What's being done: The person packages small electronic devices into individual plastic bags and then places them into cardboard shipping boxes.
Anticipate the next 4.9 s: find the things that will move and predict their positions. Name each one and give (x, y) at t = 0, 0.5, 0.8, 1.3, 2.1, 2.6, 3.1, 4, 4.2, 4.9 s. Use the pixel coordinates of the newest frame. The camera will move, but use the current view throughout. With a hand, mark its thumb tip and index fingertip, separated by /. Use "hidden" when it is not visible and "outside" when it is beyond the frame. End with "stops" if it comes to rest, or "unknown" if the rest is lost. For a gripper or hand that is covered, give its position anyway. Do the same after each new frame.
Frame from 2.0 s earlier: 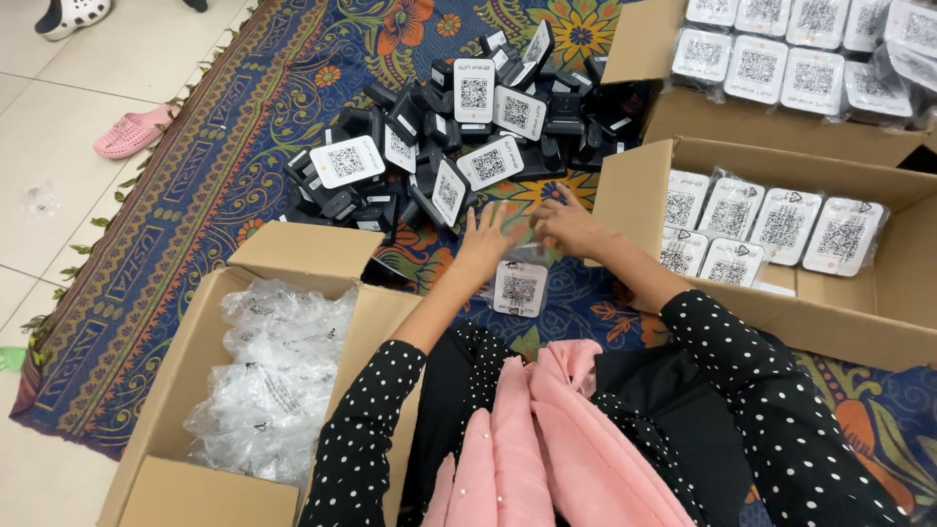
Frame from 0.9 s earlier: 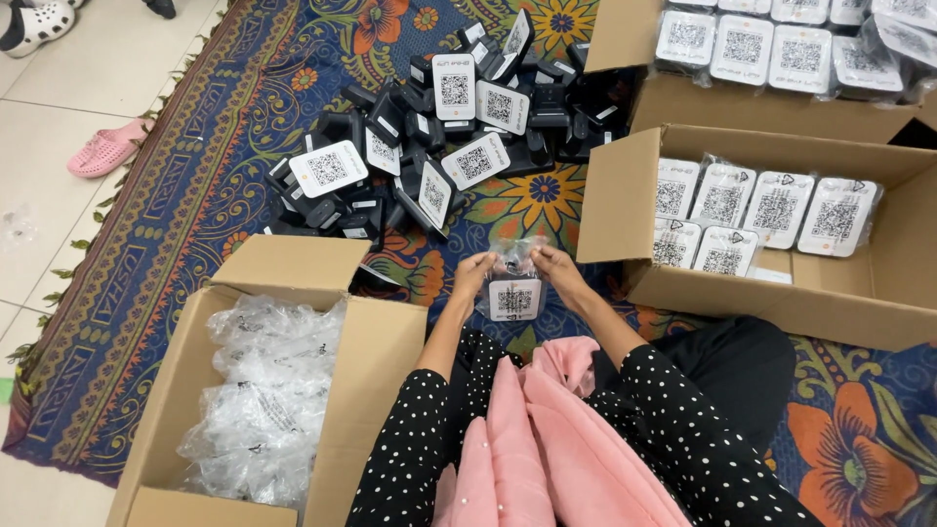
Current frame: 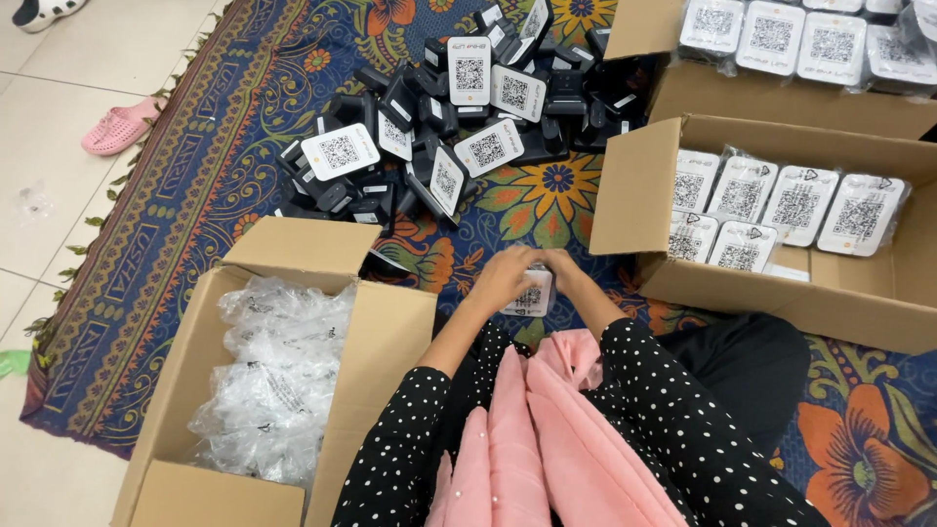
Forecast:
QR code device in clear plastic bag: (527, 293) (514, 267) (523, 224) (756, 215) (769, 271) (776, 250) stops
clear plastic bag: hidden hidden hidden hidden hidden hidden hidden (343, 310) (344, 304) (494, 237)
left hand: (538, 275)/(537, 253) (498, 247)/(487, 245) (500, 239)/(501, 237) (706, 244)/(699, 214) (742, 267)/(734, 263) (768, 218)/(782, 206) (539, 159)/(541, 143) (326, 318)/(334, 294) (325, 301)/(328, 292) (486, 217)/(492, 210)
right hand: (530, 250)/(527, 253) (555, 246)/(549, 253) (552, 246)/(548, 254) (764, 230)/(788, 195) (800, 242)/(785, 248) (855, 211)/(864, 198) (600, 161)/(597, 152) (352, 310)/(342, 283) (353, 310)/(341, 278) (550, 225)/(534, 226)

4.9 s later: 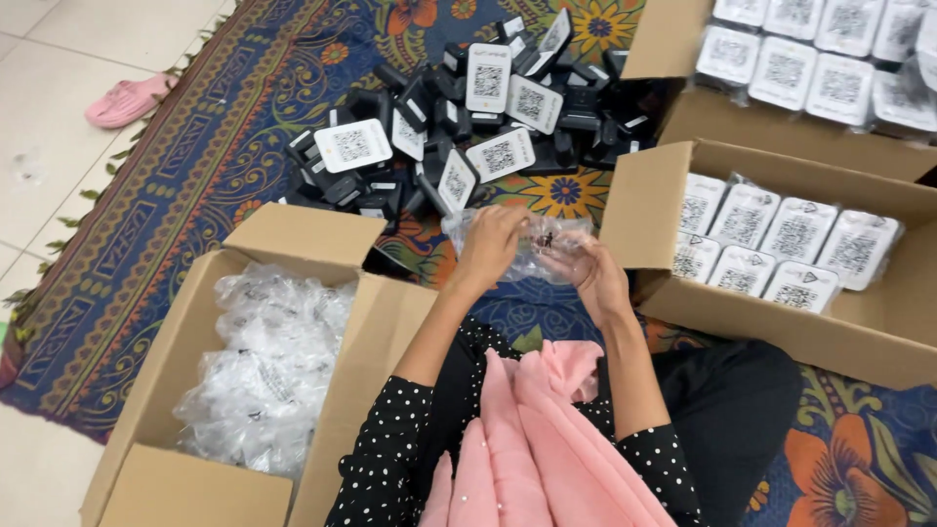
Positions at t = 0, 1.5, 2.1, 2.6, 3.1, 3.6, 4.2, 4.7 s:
black device with white QR code face: (429, 195) (429, 195) (429, 195) (429, 195) (454, 193) (496, 222) (594, 223) (560, 238)
clear plastic bag: (527, 244) (569, 237) (546, 219) (506, 228) (420, 202) (437, 200) (531, 196) (488, 204)
left hand: (521, 224)/(528, 217) (493, 179)/(496, 167) (605, 248)/(578, 207) (505, 240)/(519, 214) (401, 227)/(396, 192) (418, 216)/(420, 185) (514, 215)/(546, 177) (506, 229)/(531, 186)
right hand: (586, 238)/(569, 237) (644, 234)/(583, 206) (645, 217)/(608, 201) (589, 226)/(561, 229) (488, 198)/(466, 224) (515, 251)/(509, 248) (612, 260)/(605, 233) (582, 269)/(582, 249)

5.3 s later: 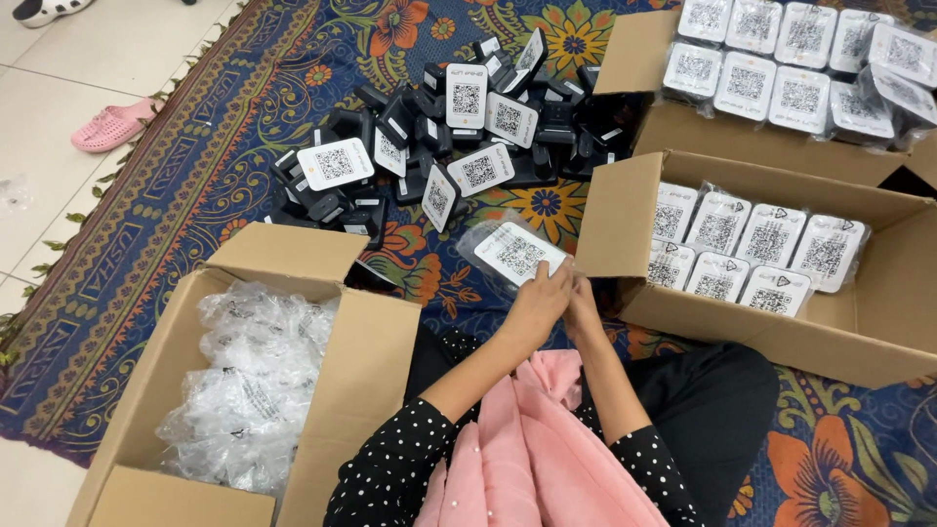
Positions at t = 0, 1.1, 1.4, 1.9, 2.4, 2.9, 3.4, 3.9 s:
black device with white QR code face: (518, 255) (536, 304) (533, 304) (537, 302) (528, 307) (526, 317) (528, 314) (533, 305)
clear plastic bag: (509, 253) (534, 287) (534, 281) (538, 273) (528, 281) (527, 300) stops
left hand: (547, 301)/(563, 271) (504, 283)/(525, 259) (505, 269)/(517, 259) (484, 238)/(467, 202) (495, 258)/(502, 256) (514, 279)/(522, 280) (516, 275)/(509, 267) (539, 302)/(542, 272)
right hand: (561, 278)/(561, 272) (566, 260)/(544, 265) (578, 275)/(561, 266) (590, 224)/(600, 203) (563, 262)/(556, 259) (535, 274)/(532, 266) (531, 269)/(527, 255) (537, 268)/(533, 265)

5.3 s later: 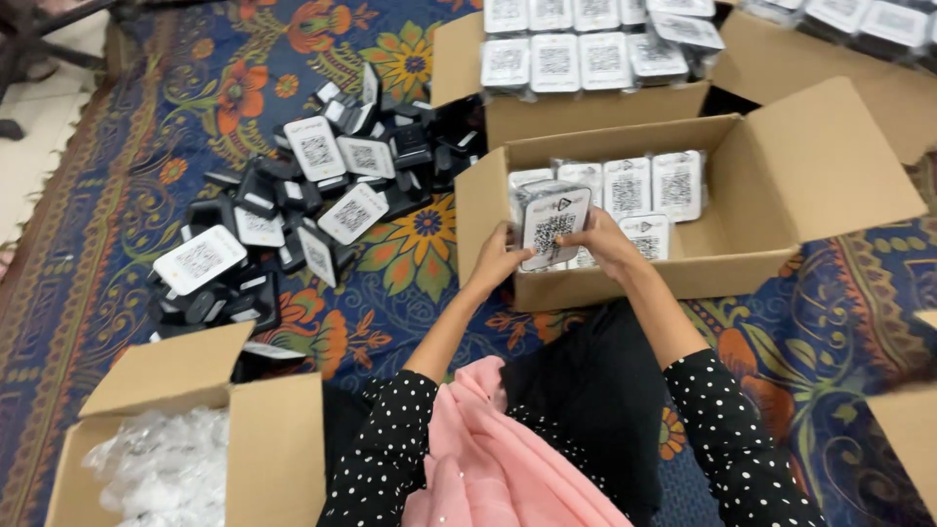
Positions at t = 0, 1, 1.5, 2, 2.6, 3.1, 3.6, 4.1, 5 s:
black device with white QR code face: (555, 228) (680, 240) (678, 226) stops
clear plastic bag: (553, 222) (682, 237) (679, 224) stops
clear plastic bag: hidden hidden hidden hidden hidden (241, 375) (221, 379) (186, 330) (378, 276)
left hand: (531, 250)/(519, 231) (638, 231)/(658, 208) (625, 222)/(639, 197) (465, 190)/(465, 168) (217, 360)/(199, 348) (274, 383)/(249, 363) (207, 383)/(199, 368) (166, 359)/(164, 333) (282, 274)/(255, 264)
right hand: (558, 238)/(557, 214) (690, 196)/(682, 209) (686, 188)/(718, 162) (485, 179)/(486, 159) (235, 363)/(224, 348) (263, 368)/(249, 353) (237, 368)/(222, 351) (269, 328)/(266, 324) (428, 242)/(429, 256)

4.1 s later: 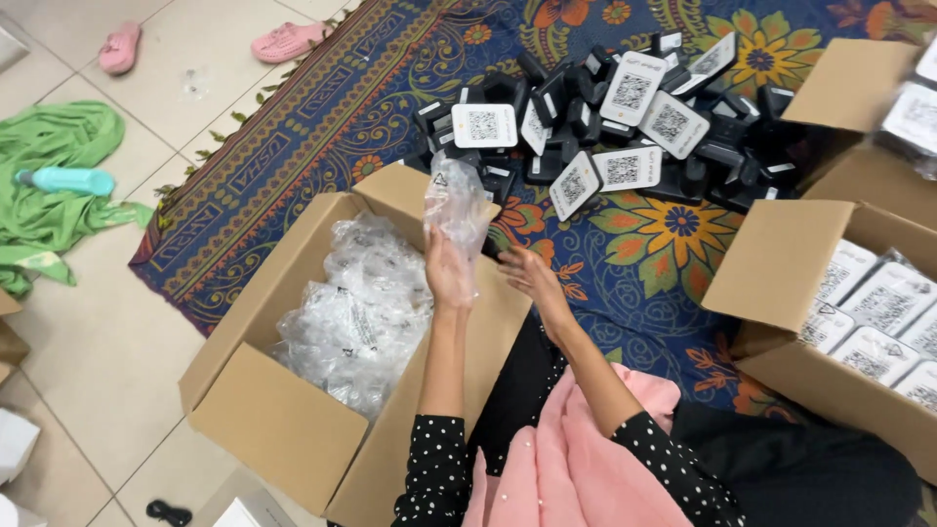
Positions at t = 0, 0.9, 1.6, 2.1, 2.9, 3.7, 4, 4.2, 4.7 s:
black device with white QR code face: (574, 184) (574, 184) (574, 184) (574, 184) (585, 211) (746, 281) (748, 282) (758, 283) (738, 283)
clear plastic bag: (458, 212) (650, 275) (655, 278) (629, 260) (564, 212) (622, 255) (616, 259) (625, 263) (640, 265)
left hand: (433, 228)/(438, 203) (569, 217)/(547, 191) (670, 279)/(680, 252) (591, 261)/(628, 242) (544, 206)/(563, 182) (649, 243)/(698, 209) (646, 257)/(699, 217) (666, 265)/(712, 217) (655, 271)/(727, 211)
right hand: (525, 257)/(508, 246) (731, 278)/(720, 291) (708, 270)/(719, 292) (663, 256)/(681, 261) (600, 225)/(613, 212) (741, 340)/(736, 293) (735, 338)/(727, 296) (746, 342)/(729, 297) (726, 340)/(713, 301)

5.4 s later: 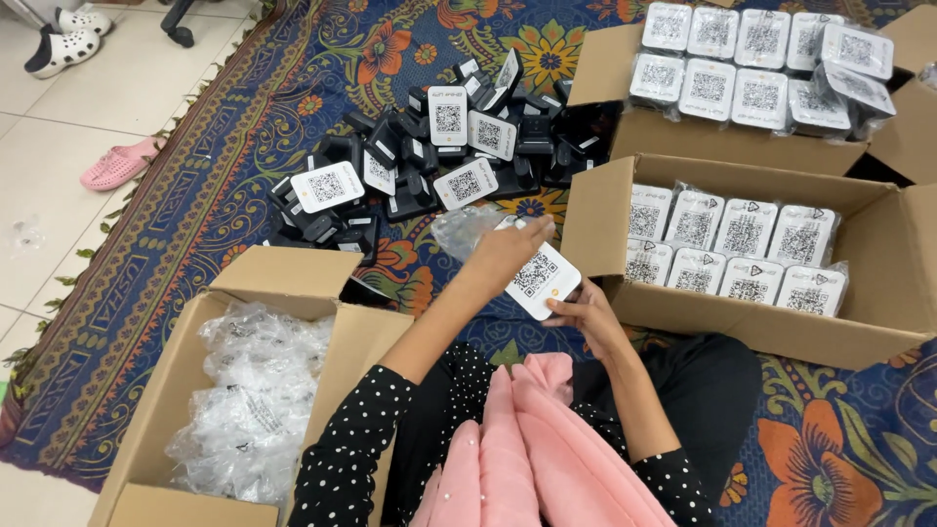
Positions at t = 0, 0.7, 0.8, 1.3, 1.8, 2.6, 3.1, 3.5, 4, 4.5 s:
black device with white QR code face: (537, 272) (508, 260) (500, 262) (511, 310) (508, 316) (508, 318) (505, 324) (503, 318) (509, 307) (503, 288)
clear plastic bag: (471, 231) (517, 258) (511, 261) (509, 293) (509, 291) (506, 292) (506, 310) (502, 306) (509, 299) (504, 293)
left hand: (525, 247)/(548, 222) (556, 302)/(580, 270) (545, 298)/(563, 264) (492, 293)/(487, 265) (482, 264)/(489, 250) (476, 277)/(479, 271) (496, 284)/(501, 283) (496, 285)/(496, 279) (513, 305)/(521, 273) (502, 275)/(490, 267)
right hand: (549, 302)/(552, 271) (546, 277)/(547, 263) (538, 275)/(540, 258) (514, 283)/(509, 275) (547, 268)/(530, 259) (531, 280)/(527, 269) (514, 286)/(509, 279) (506, 280)/(502, 278) (518, 273)/(515, 278) (544, 272)/(538, 281)

